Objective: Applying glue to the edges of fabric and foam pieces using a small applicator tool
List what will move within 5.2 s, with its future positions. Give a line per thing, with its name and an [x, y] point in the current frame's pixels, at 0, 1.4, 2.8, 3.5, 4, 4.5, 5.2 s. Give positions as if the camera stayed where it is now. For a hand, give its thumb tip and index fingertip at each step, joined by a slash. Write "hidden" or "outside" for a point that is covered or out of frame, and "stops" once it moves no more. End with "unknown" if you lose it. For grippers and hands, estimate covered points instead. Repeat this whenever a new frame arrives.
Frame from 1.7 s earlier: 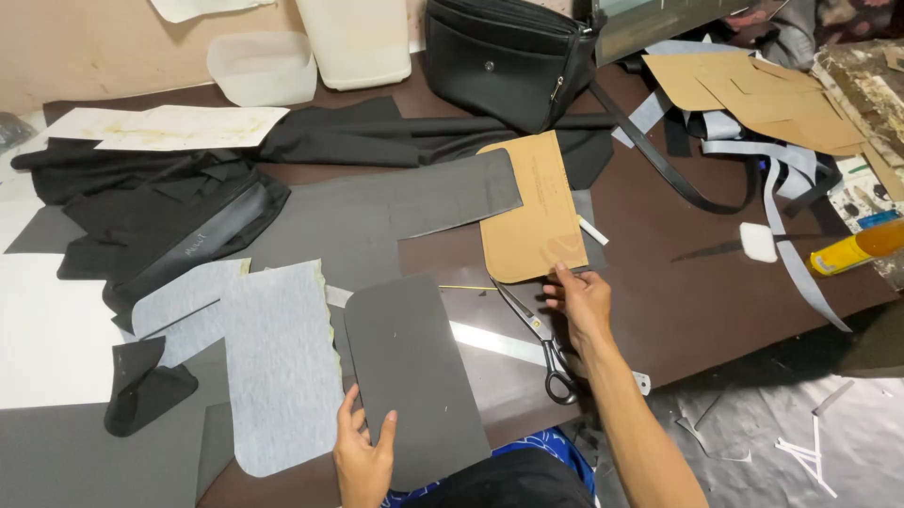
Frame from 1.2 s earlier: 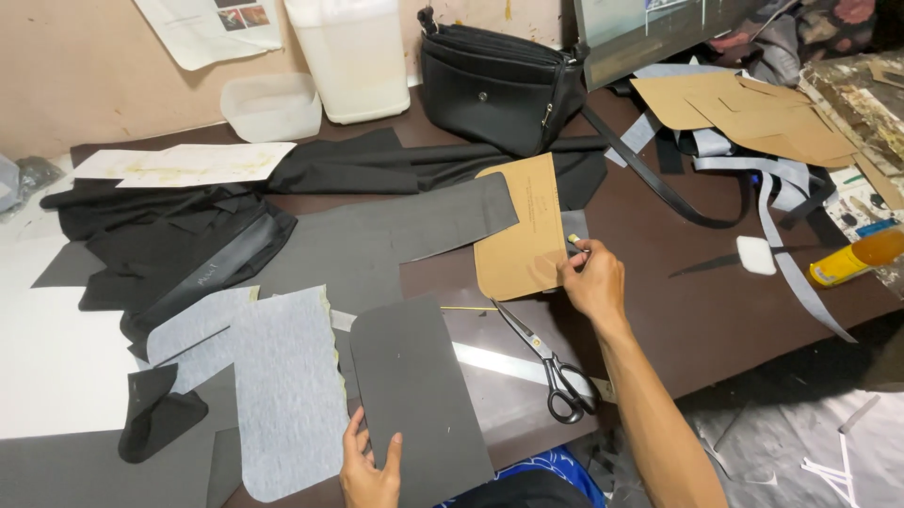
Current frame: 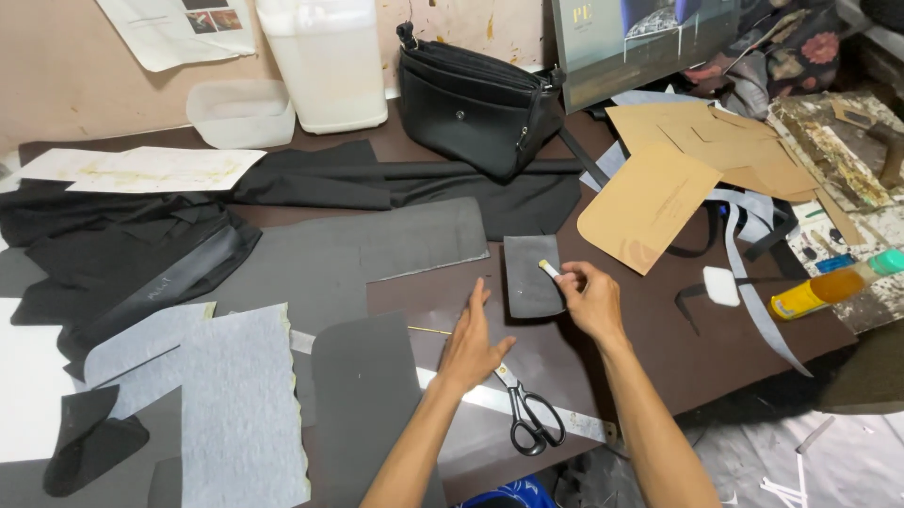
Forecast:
dark gray rounded foam panel: [367, 412] [367, 412] [370, 423] [401, 426] [400, 425] [405, 425] [410, 439]
white glue applicator: [551, 271] [710, 217] [496, 330] [491, 261] [542, 260] [546, 230] [554, 230]
small gray square piece: [533, 277] [641, 209] [589, 300] stops
small tub of yellow glue: hidden [537, 270] [523, 283] [523, 283] [523, 283] [538, 245] [543, 240]
black-handled scissors: [514, 389] [514, 389] [501, 340] [506, 286] [531, 279] [532, 289] [532, 289]
long steel ruler: [459, 388] [459, 388] [454, 349] [404, 284] [401, 290] [394, 291] [394, 291]
thin yellow stick: [429, 330] [429, 330] [429, 330] [440, 275] stops
left hand: [512, 343]/[478, 278] [539, 309]/[503, 268] [343, 440]/[295, 419] [366, 444]/[356, 423] [367, 446]/[352, 424] [370, 444]/[357, 419] [372, 444]/[338, 417]
right hand: [559, 280]/[564, 269] [695, 237]/[697, 238] [485, 360]/[489, 330] [472, 289]/[482, 263] [531, 279]/[533, 263] [534, 257]/[540, 237] [556, 227]/[558, 227]

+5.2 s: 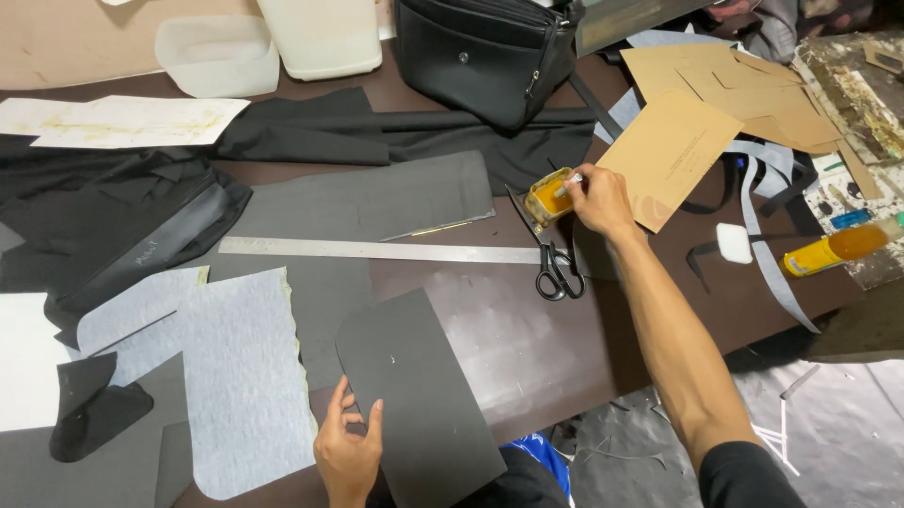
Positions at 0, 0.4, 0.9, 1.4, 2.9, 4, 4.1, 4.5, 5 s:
dark gray rounded foam panel: [417, 399] [417, 397] [417, 397] [419, 399] [397, 427] [392, 421] [391, 419] [386, 409] [385, 401]
white glue applicator: [569, 185] [564, 185] [583, 195] [540, 245] [464, 274] [453, 295] [454, 299] [453, 332] [460, 335]
left hand: [379, 405]/[344, 379] [379, 403]/[344, 380] [378, 403]/[343, 380] [388, 395]/[336, 373] [369, 409]/[334, 361] [363, 405]/[332, 360] [364, 405]/[329, 359] [358, 399]/[316, 359] [354, 396]/[319, 356]
right hand: [568, 182]/[570, 182] [562, 183]/[567, 183] [586, 185]/[594, 203] [547, 236]/[542, 241] [464, 271]/[468, 267] [453, 292]/[459, 286] [449, 298]/[456, 293] [449, 333]/[457, 324] [456, 334]/[465, 325]

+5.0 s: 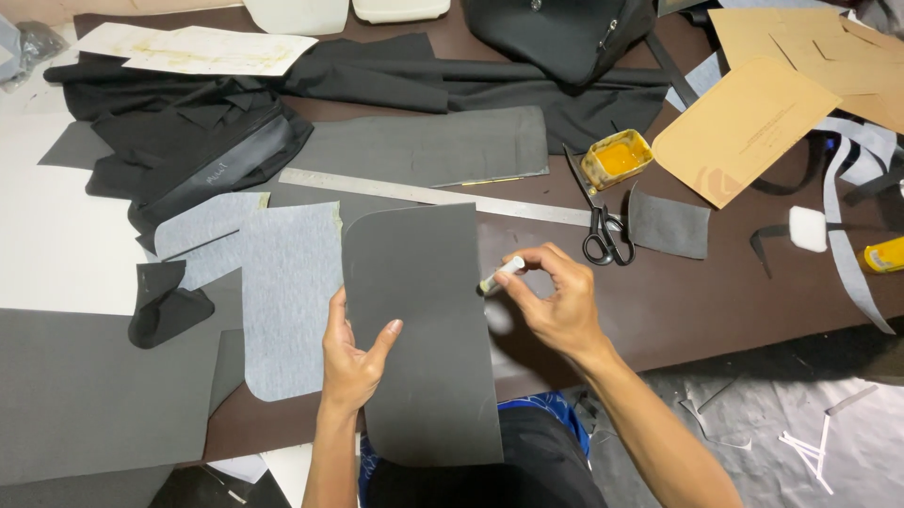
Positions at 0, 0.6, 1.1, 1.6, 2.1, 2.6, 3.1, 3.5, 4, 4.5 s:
dark gray rounded foam panel: [420, 334] [407, 318] [399, 273] [381, 259] [372, 253] [380, 258] [355, 255] [351, 257] [279, 269] [305, 304]
white glue applicator: [501, 275] [491, 343] [634, 149] [637, 148] [598, 191] [477, 255] [493, 336] [477, 313] [540, 309] [523, 283]
left hand: [392, 324]/[363, 281] [387, 307]/[348, 264] [383, 306]/[372, 306] [368, 293]/[349, 263] [372, 303]/[310, 280] [380, 312]/[328, 274] [362, 317]/[308, 277] [361, 322]/[304, 282] [339, 319]/[295, 303] [384, 341]/[339, 314]
right hand: [497, 274]/[507, 266] [485, 345]/[490, 336] [630, 150]/[636, 146] [635, 144]/[643, 144] [599, 185]/[603, 189] [478, 253]/[481, 246] [489, 339]/[493, 328] [474, 315]/[479, 303] [539, 309]/[546, 299] [524, 284]/[534, 276]

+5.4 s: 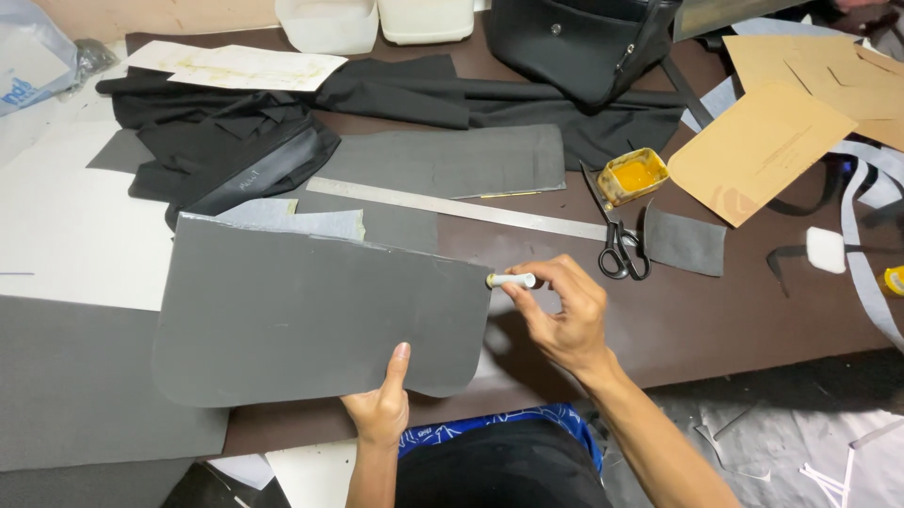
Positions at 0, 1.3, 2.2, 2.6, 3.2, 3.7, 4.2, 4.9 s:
dark gray rounded foam panel: [318, 313] [298, 325] [296, 320] [300, 318] [314, 330] [310, 335] [298, 342] [303, 342]
white glue applicator: [511, 279] [562, 270] [660, 172] [619, 201] [499, 266] [498, 269] [491, 313] [509, 337]
left hand: [403, 347]/[352, 322] [382, 338]/[325, 323] [387, 329]/[352, 316] [391, 326]/[346, 314] [402, 339]/[356, 321] [400, 345]/[353, 326] [391, 346]/[343, 329] [388, 344]/[345, 326]
right hand: [507, 282]/[517, 274] [566, 272]/[571, 266] [659, 168]/[667, 169] [622, 194]/[627, 200] [500, 266]/[504, 256] [498, 272]/[504, 260] [490, 318]/[500, 309] [519, 339]/[520, 331]

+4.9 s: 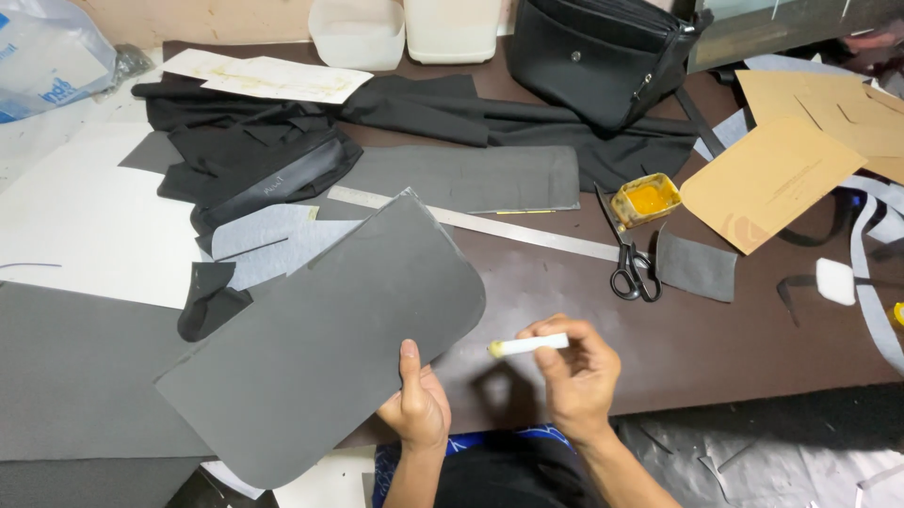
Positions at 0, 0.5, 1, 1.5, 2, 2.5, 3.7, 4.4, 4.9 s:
dark gray rounded foam panel: [325, 340] [357, 322] [471, 288] [476, 335] [414, 325] [421, 320] [434, 353] stops
white glue applicator: [530, 344] [487, 372] [582, 318] [570, 318] [656, 186] [663, 189] [528, 223] [524, 287] [517, 294]
left hand: [407, 347]/[365, 327] [454, 349]/[428, 314] [315, 311]/[390, 313] [445, 364]/[437, 314] [395, 365]/[374, 337] [404, 363]/[377, 324] [399, 383]/[385, 333] [399, 383]/[382, 340] [395, 380]/[370, 328]
right hand: [540, 346]/[540, 339] [502, 364]/[484, 361] [594, 303]/[576, 302] [578, 311]/[565, 307] [653, 184]/[660, 183] [664, 184]/[668, 191] [530, 219]/[530, 215] [521, 290]/[528, 276] [515, 299]/[521, 287]

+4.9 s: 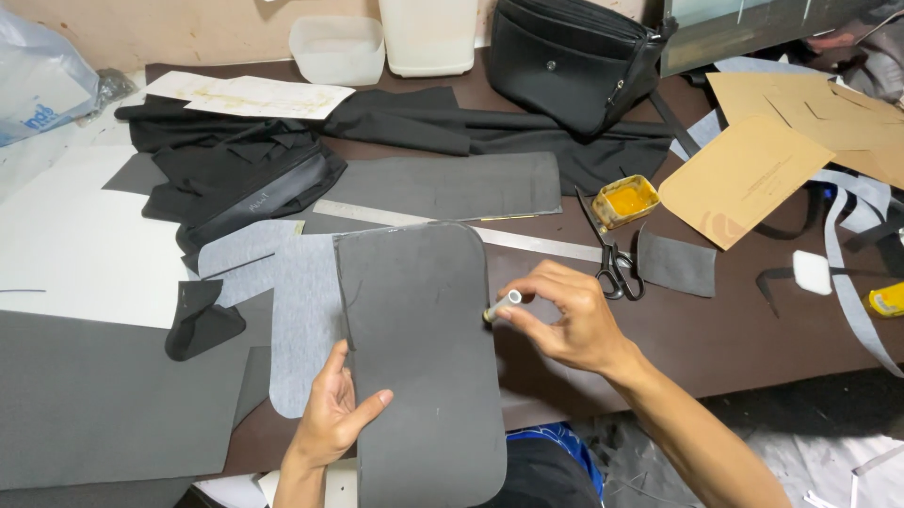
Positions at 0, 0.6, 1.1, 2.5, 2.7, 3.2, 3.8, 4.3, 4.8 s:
dark gray rounded foam panel: [422, 364] [425, 356] [416, 345] [354, 306] [341, 298] [372, 311] [365, 317] [350, 319] [341, 315]
white glue applicator: [501, 305] [505, 319] [499, 340] [637, 198] [653, 203] [526, 291] [502, 339] [495, 340] [491, 325]
left hand: [387, 395]/[361, 343] [393, 387]/[373, 351] [390, 382]/[362, 330] [380, 359]/[329, 318] [374, 358]/[334, 321] [387, 374]/[345, 317] [381, 385]/[344, 326] [369, 389]/[326, 335] [368, 386]/[314, 327]
right hand: [499, 310]/[505, 297] [496, 331]/[505, 315] [489, 349]/[499, 336] [635, 196]/[641, 193] [656, 195]/[663, 200] [532, 283]/[529, 278] [499, 338]/[500, 332] [494, 341]/[495, 332] [488, 326]/[494, 315]

